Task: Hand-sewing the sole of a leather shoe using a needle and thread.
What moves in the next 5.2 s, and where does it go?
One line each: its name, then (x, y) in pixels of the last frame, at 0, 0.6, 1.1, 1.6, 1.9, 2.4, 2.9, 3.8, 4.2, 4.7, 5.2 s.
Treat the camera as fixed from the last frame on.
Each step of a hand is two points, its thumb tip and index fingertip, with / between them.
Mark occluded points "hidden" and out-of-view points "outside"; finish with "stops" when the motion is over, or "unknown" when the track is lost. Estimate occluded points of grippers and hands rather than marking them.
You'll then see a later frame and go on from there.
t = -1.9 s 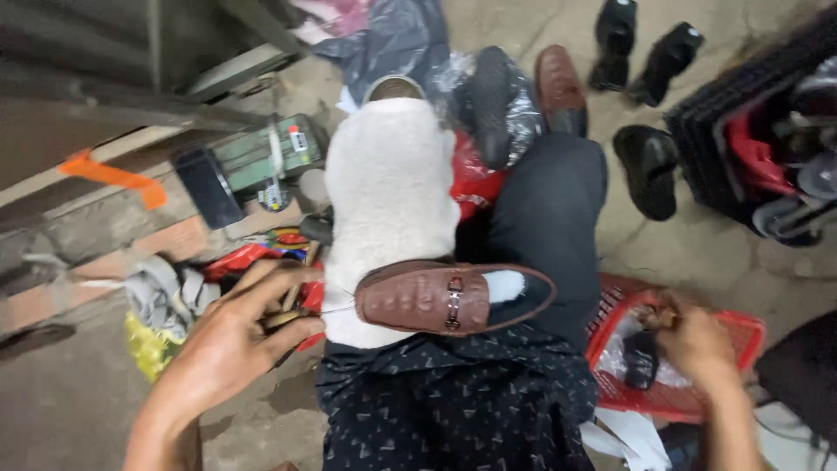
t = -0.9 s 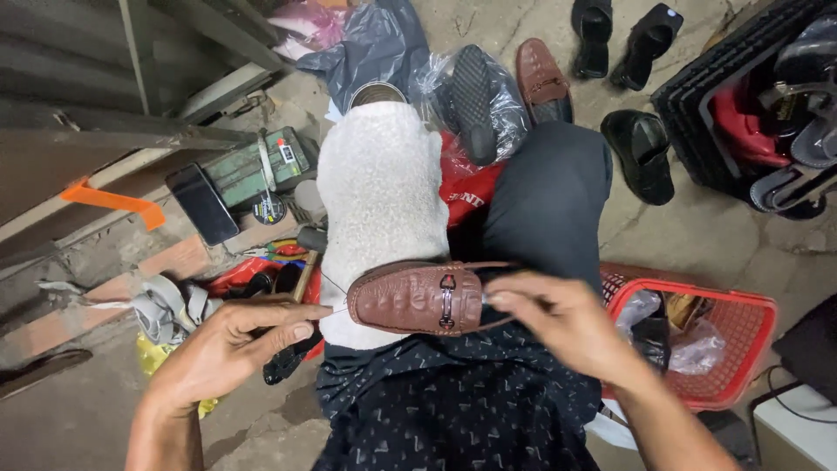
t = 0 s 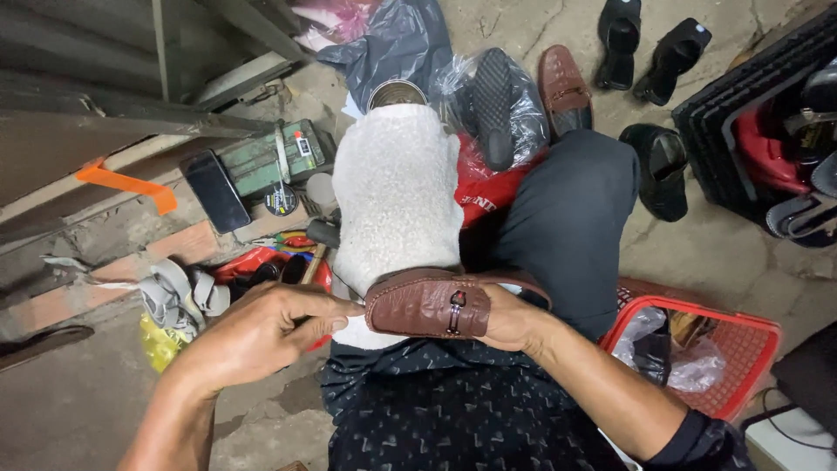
wooden-handled stitching awl: (327, 311) (325, 323) (323, 313) (319, 314) (318, 320) (310, 314) (311, 315) (309, 314) (231, 374) outside (336, 330)
black thread: (348, 287) hidden hidden (341, 292) (341, 292) (339, 289) (351, 300) (361, 301) (331, 327) (287, 355) (369, 272)
left hand: (333, 326)/(363, 317) (340, 335)/(349, 321) (360, 319)/(340, 317) (357, 318)/(310, 317) (361, 325)/(315, 320) (353, 320)/(302, 314) (357, 321)/(317, 313) (345, 295)/(353, 294) (263, 382)/(255, 414) (133, 421)/(147, 456) (386, 329)/(361, 307)
right hand: (430, 298)/(394, 297) (471, 315)/(454, 304) (482, 295)/(464, 289) (470, 305)/(463, 314) (491, 314)/(488, 284) (355, 328)/(352, 297) (364, 328)/(355, 291) (366, 331)/(353, 293) (360, 331)/(358, 285) (478, 336)/(489, 265) (524, 360)/(515, 344)

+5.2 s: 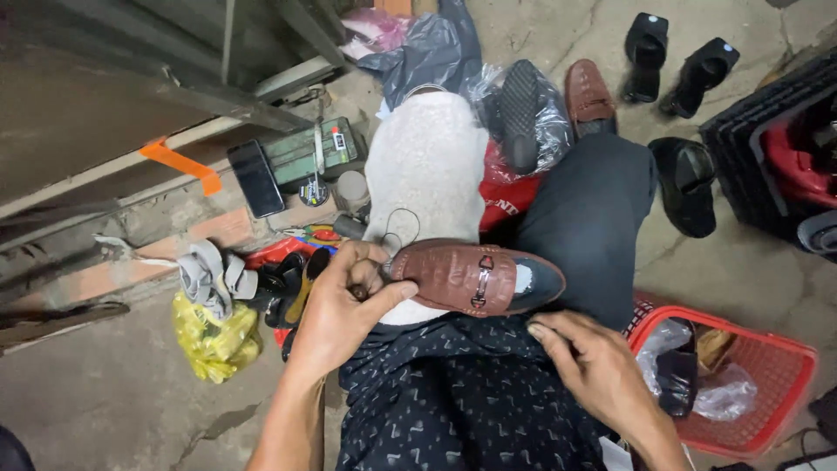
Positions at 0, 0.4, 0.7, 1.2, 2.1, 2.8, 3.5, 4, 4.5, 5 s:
brown leather loafer: (477, 279) (477, 279) (477, 279) (468, 266) (462, 260) (465, 266) (465, 266) (469, 268) (482, 268) (473, 267)
wooden-handled stitching awl: (362, 281) (355, 281) (338, 275) (353, 307) (355, 284) (109, 376) (341, 290) (313, 281) (361, 298) (331, 278)
black thread: (396, 233) (380, 273) (383, 267) (382, 273) (390, 261) (341, 286) (393, 268) (377, 265) (391, 270) (374, 267)
left hand: (408, 284)/(387, 264) (402, 283)/(376, 261) (370, 260)/(375, 253) (375, 280)/(367, 272) (384, 280)/(372, 233) (135, 360)/(120, 364) (376, 288)/(381, 262) (351, 265)/(344, 265) (384, 281)/(392, 266) (363, 265)/(362, 246)
right hand: (540, 335)/(532, 322) (788, 302)/(802, 287) (492, 296)/(510, 247) (389, 287)/(386, 244) (402, 290)/(397, 232) (527, 274)/(522, 259) (588, 277)/(592, 304) (529, 268)/(517, 271) (520, 270)/(536, 285) (511, 276)/(530, 247)

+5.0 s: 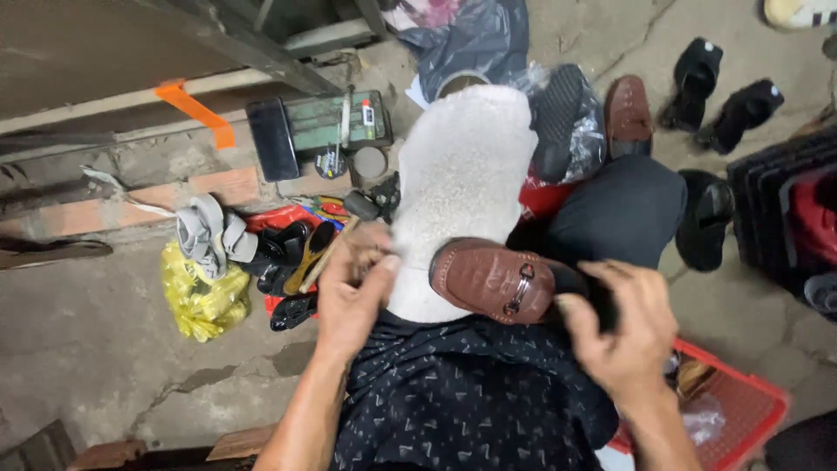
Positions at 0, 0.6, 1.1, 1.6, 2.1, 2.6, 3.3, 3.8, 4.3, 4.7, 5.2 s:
brown leather loafer: (510, 281) (529, 252) (530, 243) (511, 256) (492, 265) (493, 262) (499, 284) (500, 286) (499, 284) (518, 284) (510, 287)
wooden-handled stitching awl: (358, 271) (428, 276) (449, 266) (420, 278) (380, 281) (399, 273) (363, 261) (363, 264) (378, 261) (361, 269) (367, 268)
black thread: (411, 268) (415, 237) (415, 237) (415, 237) (415, 237) (415, 237) (415, 237) (412, 245) (408, 243) (440, 246) (408, 242)
left hand: (395, 263)/(395, 241) (419, 307)/(430, 271) (434, 288)/(456, 259) (402, 303)/(431, 270) (348, 309)/(421, 268) (370, 289)/(435, 269) (361, 272)/(400, 258) (363, 283)/(396, 265) (373, 278)/(407, 264) (371, 292)/(394, 270) (375, 277)/(397, 268)
right hand: (552, 299)/(573, 270) (503, 274)/(491, 201) (513, 251)/(492, 194) (492, 263)/(483, 205) (434, 277)/(438, 227) (429, 260)/(433, 222) (680, 356)/(680, 346) (560, 314)/(557, 311) (570, 321)/(554, 308) (628, 343)/(607, 343) (509, 294)/(493, 283)

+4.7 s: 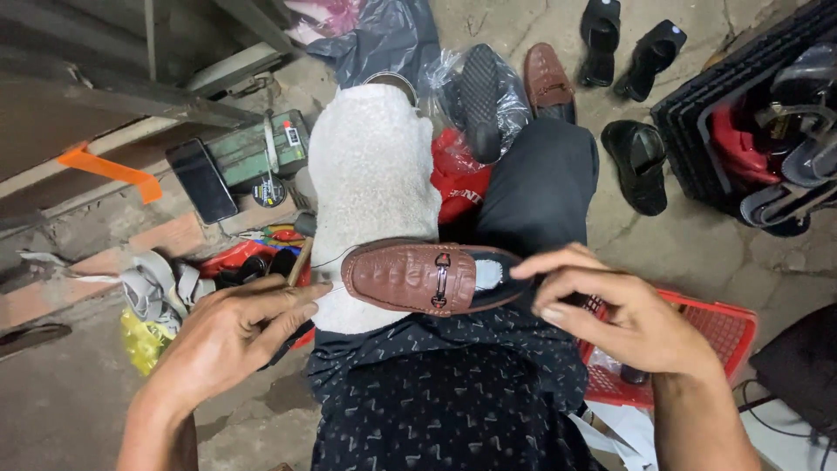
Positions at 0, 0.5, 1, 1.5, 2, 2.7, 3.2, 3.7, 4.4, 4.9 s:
brown leather loafer: (438, 277) (438, 280) (425, 276) (431, 274) (447, 268) (440, 255) (450, 259) (447, 257) (441, 258) (447, 266)
wooden-handled stitching awl: (290, 296) (297, 293) (290, 280) (308, 271) (326, 265) (317, 250) (321, 253) (306, 258) (303, 265) (313, 278)
black thread: (328, 260) (333, 259) (325, 254) (340, 246) (351, 244) (341, 242) (350, 242) (349, 241) (343, 250) (350, 264)
left hand: (304, 317)/(327, 289) (306, 301)/(331, 286) (296, 292)/(330, 278) (328, 274)/(349, 273) (339, 283)/(360, 262) (350, 259)/(308, 259) (353, 258)/(318, 262) (332, 258)/(321, 277) (350, 271)/(301, 277) (361, 298)/(325, 272)
right hand: (547, 311)/(531, 314) (447, 286)/(431, 279) (435, 269)/(419, 261) (441, 268)/(425, 258) (458, 276)/(440, 262) (452, 259)/(447, 256) (457, 266)/(449, 255) (450, 261)/(446, 259) (445, 258)/(447, 262) (464, 280)/(464, 282)

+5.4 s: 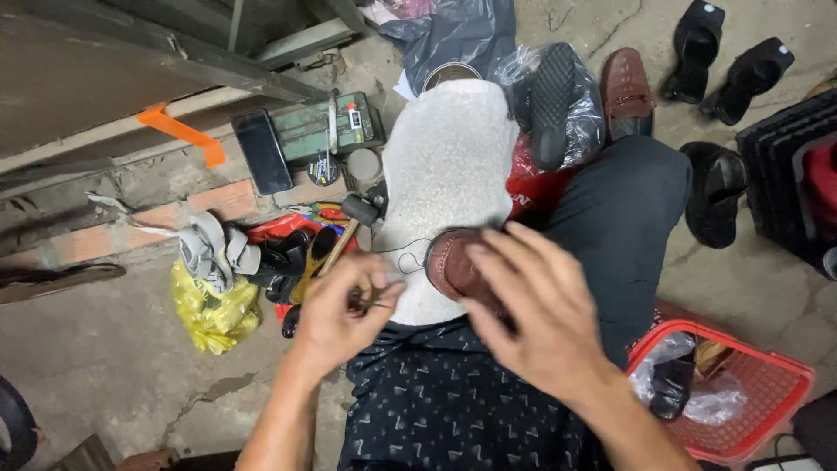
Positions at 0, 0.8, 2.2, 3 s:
brown leather loafer: (497, 272) (495, 271) (510, 284) (510, 284)
wooden-handled stitching awl: (360, 301) (323, 321) (326, 295) (374, 268)
black thread: (408, 259) (391, 285) (407, 289) (427, 263)
left hand: (395, 291)/(385, 276) (345, 335)/(333, 346) (370, 299)/(348, 300) (409, 259)/(413, 252)
right hand: (463, 302)/(475, 248) (427, 271)/(427, 230) (601, 361)/(593, 354) (696, 308)/(725, 281)

